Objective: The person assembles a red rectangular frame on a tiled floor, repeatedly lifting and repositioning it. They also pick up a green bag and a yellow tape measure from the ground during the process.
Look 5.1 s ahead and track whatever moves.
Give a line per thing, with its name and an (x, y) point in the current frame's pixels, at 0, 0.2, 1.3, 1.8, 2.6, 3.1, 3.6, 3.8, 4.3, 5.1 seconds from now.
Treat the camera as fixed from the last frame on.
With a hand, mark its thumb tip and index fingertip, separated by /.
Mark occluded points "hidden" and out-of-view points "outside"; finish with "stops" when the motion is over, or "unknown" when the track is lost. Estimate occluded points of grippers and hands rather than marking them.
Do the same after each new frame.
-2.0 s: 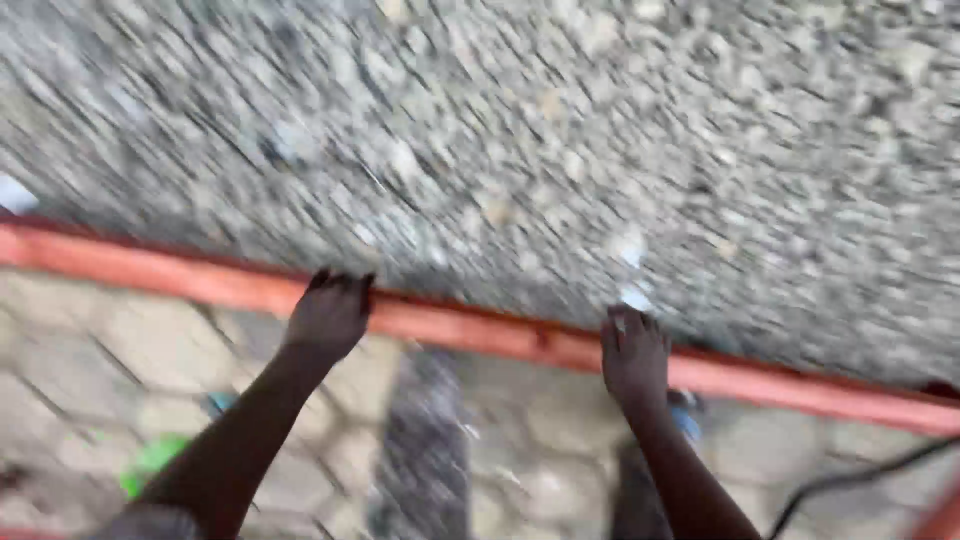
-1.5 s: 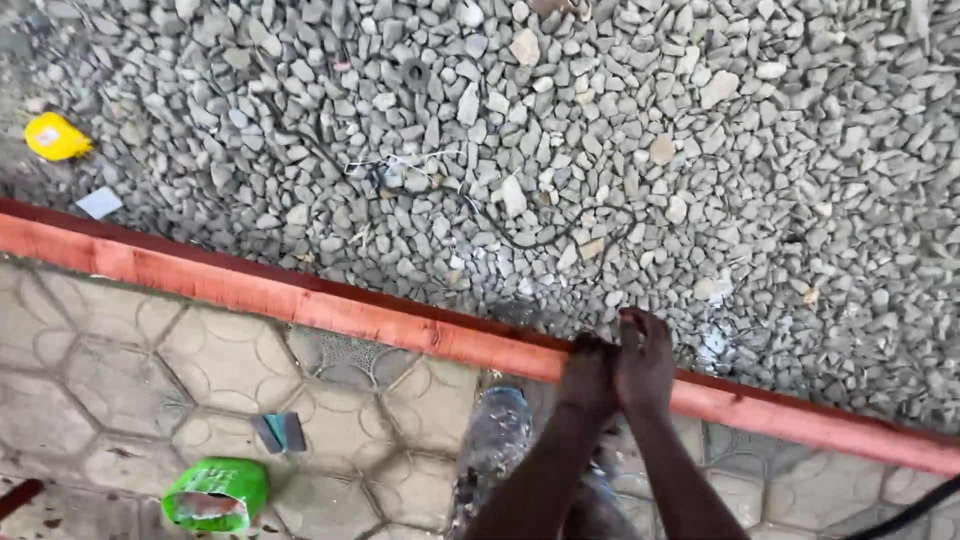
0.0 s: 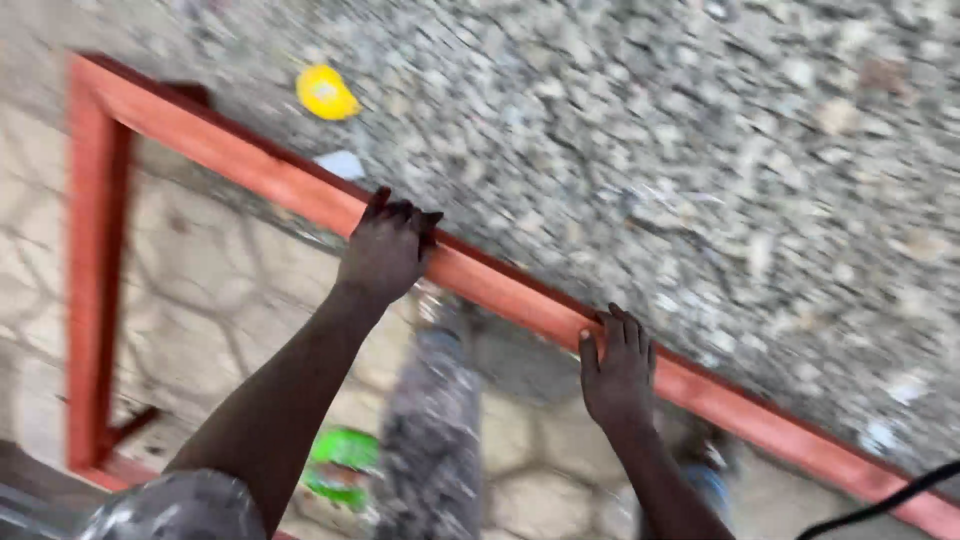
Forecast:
dark red stain-soaked sponge pad: (405, 214) (167, 84) (81, 40) (480, 249) (397, 200) (504, 325) (333, 326) (331, 389) (368, 523) (417, 475)
left hand: (432, 239)/(420, 221) (216, 126)/(205, 114) (84, 69)/(94, 64) (505, 270)/(507, 285) (415, 236)/(418, 243) (495, 320)/(515, 326) (316, 331)/(333, 315) (315, 387)/(328, 378) (365, 529)/(354, 505) (402, 473)/(408, 467)
right hand: (587, 330)/(598, 317) (443, 238)/(460, 228) (362, 190)/(383, 184) (449, 151)/(461, 159) (484, 176)/(496, 186) (463, 169)/(460, 177) (305, 229)/(301, 234) (302, 282)/(306, 280) (283, 395)/(303, 383) (312, 447)/(332, 436)

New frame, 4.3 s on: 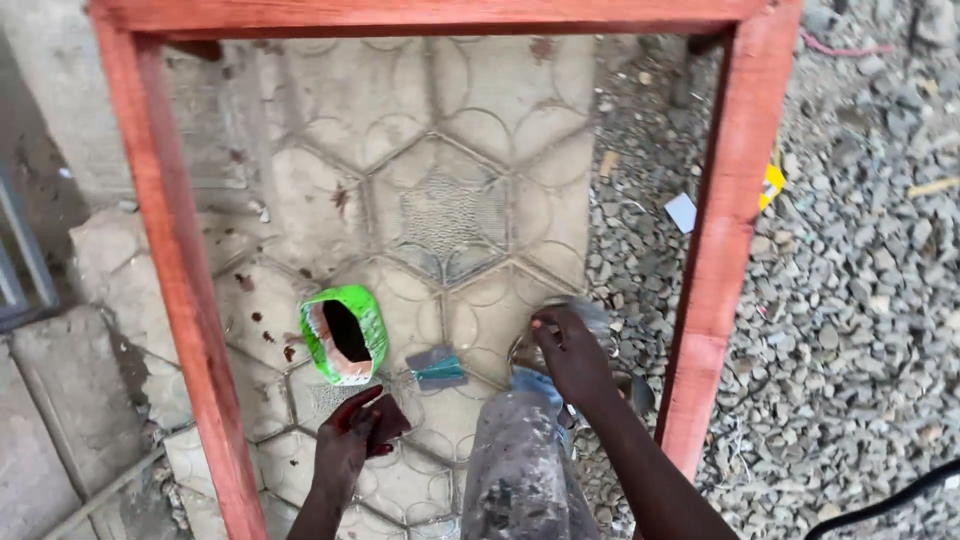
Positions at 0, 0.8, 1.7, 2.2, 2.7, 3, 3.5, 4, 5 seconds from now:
green cut-open plastic stain container: (343, 334) (343, 323) (460, 168) (464, 162) stops
dark red stain-soaked sponge pad: (379, 418) (378, 381) (449, 248) (468, 176) (458, 181) (465, 181) (451, 169) (464, 166) (663, 293)
left hand: (374, 421)/(377, 390) (365, 365)/(375, 367) (449, 236)/(446, 242) (454, 199)/(446, 169) (469, 209)/(459, 171) (457, 169)/(465, 168) (451, 188)/(436, 179) (475, 169)/(466, 175) (694, 284)/(681, 274)
right hand: (537, 323)/(535, 319) (430, 331)/(439, 334) (499, 247)/(501, 250) (499, 268)/(499, 272) (514, 286)/(513, 290) (523, 270)/(521, 272) (534, 270)/(527, 272) (536, 271)/(529, 273) (769, 340)/(764, 302)

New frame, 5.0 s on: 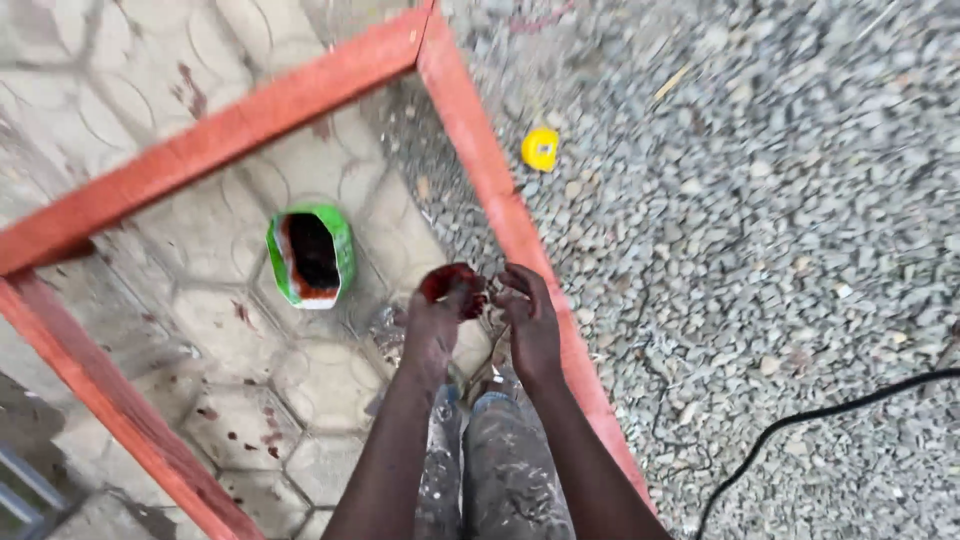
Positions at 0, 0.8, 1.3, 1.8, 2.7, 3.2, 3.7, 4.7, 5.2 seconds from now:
dark red stain-soaked sponge pad: (456, 289) (518, 119) outside (519, 159) (499, 114) (465, 78) (523, 245) (511, 197) (531, 174)
left hand: (470, 274)/(467, 268) (537, 116)/(517, 116) outside (521, 183)/(519, 188) (507, 173)/(516, 155) (465, 124)/(453, 61) (518, 270)/(525, 252) (514, 250)/(525, 212) (534, 200)/(539, 176)
right hand: (511, 297)/(507, 269) (573, 109)/(552, 122) (555, 21)/(553, 22) (592, 162)/(597, 153) (593, 160)/(584, 156) (584, 146)/(574, 143) (588, 178)/(578, 176) (617, 204)/(608, 203) (618, 213)/(608, 212)

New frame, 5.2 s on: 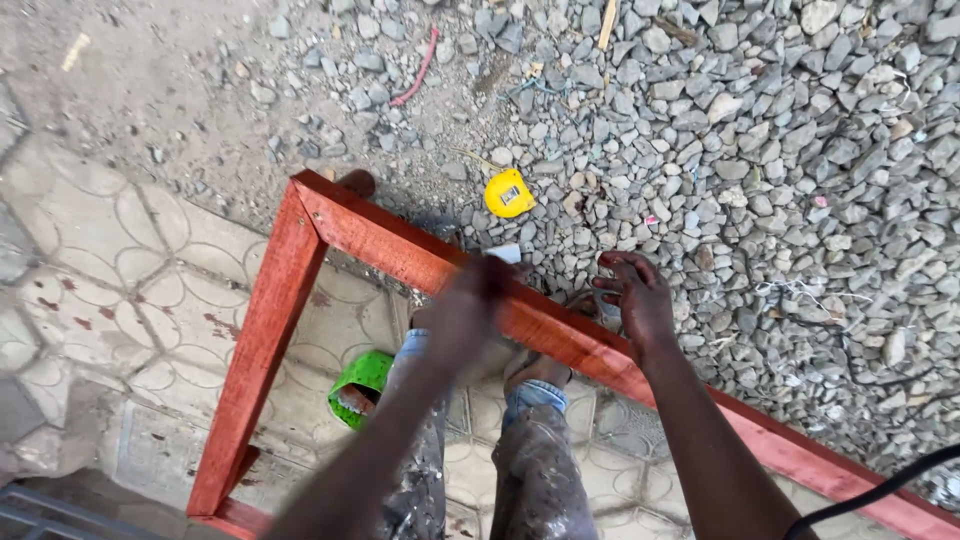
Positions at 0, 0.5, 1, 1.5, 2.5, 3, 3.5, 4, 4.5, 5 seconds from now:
dark red stain-soaked sponge pad: (489, 276) (488, 275) (282, 172) (243, 251) (203, 401) (249, 314) (229, 362) (272, 245) (261, 319) (263, 459)
left hand: (506, 307)/(501, 267) (483, 312)/(487, 313) (303, 211)/(313, 184) (238, 276)/(251, 249) (208, 406)/(220, 393) (265, 320)/(265, 310) (243, 372)/(222, 364) (297, 264)/(279, 244) (259, 323)/(266, 311) (263, 468)/(247, 463)
right hand: (612, 262)/(604, 258) (577, 265)/(570, 263) (485, 215)/(481, 212) (207, 192)/(204, 170) (247, 250)/(257, 209) (235, 255)/(242, 211) (150, 237)/(205, 219) (171, 173)/(204, 175) (263, 293)/(303, 251) (306, 530)/(337, 492)

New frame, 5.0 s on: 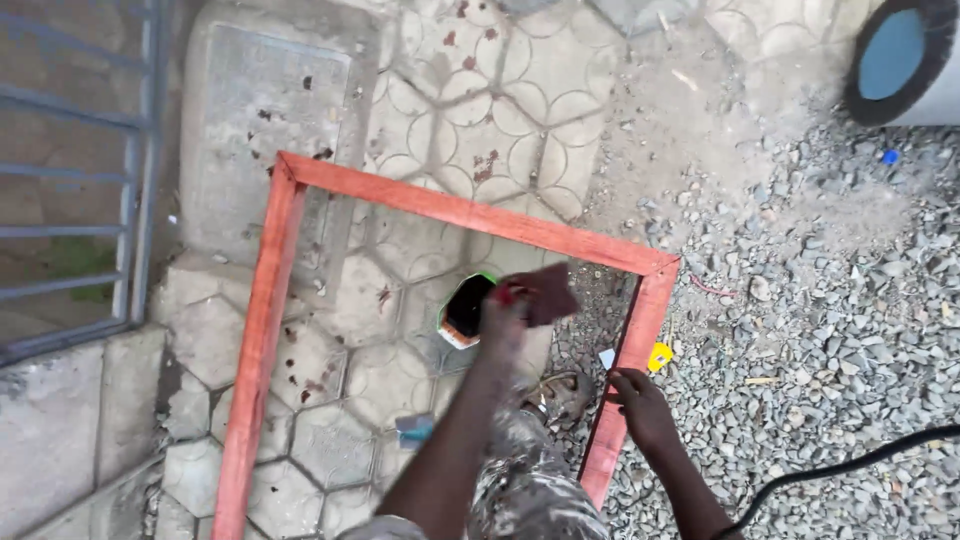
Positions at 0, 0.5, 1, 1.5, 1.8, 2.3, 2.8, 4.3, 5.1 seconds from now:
dark red stain-soaked sponge pad: (542, 294) (415, 263) (248, 159) (313, 155) (486, 206) (317, 162) (569, 219) (490, 187) (246, 135)
left hand: (533, 295)/(526, 279) (423, 260)/(413, 252) (263, 168)/(242, 156) (327, 172)/(319, 156) (495, 219)/(491, 200) (325, 180)/(309, 159) (576, 232)/(581, 213) (497, 204)/(501, 194) (241, 151)/(247, 140)
right hand: (614, 377)/(607, 375) (502, 283)/(508, 288) (398, 188)/(406, 199) (436, 166)/(425, 179) (506, 175)/(496, 188) (525, 197)/(511, 203) (629, 209)/(608, 216) (572, 195)/(559, 199) (355, 124)/(351, 135)

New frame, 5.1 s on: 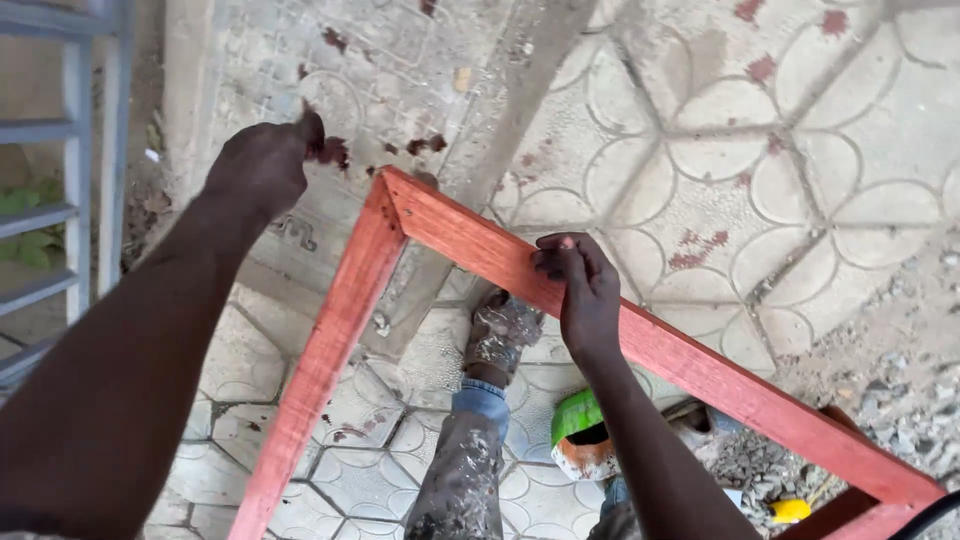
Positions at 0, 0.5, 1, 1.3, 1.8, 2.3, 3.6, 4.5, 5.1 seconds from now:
green cut-open plastic stain container: (585, 435) (585, 435) (585, 435) (585, 435) (585, 435) (585, 435) (622, 430) outside outside
dark red stain-soaked sponge pad: (309, 133) (321, 277) (298, 354) (323, 212) (258, 400) (345, 219) (607, 429) (450, 528) outside
left hand: (299, 168)/(309, 140) (319, 293)/(324, 273) (307, 342)/(316, 338) (336, 219)/(343, 205) (256, 391)/(269, 384) (355, 218)/(366, 219) (620, 449)/(606, 416) (456, 534)/(461, 532) outside
right hand: (565, 238)/(541, 244) (364, 218)/(361, 229) (345, 209)/(345, 209) (362, 204)/(361, 201) (340, 212)/(339, 207) (383, 233)/(375, 225) (624, 463)/(644, 453) outside outside

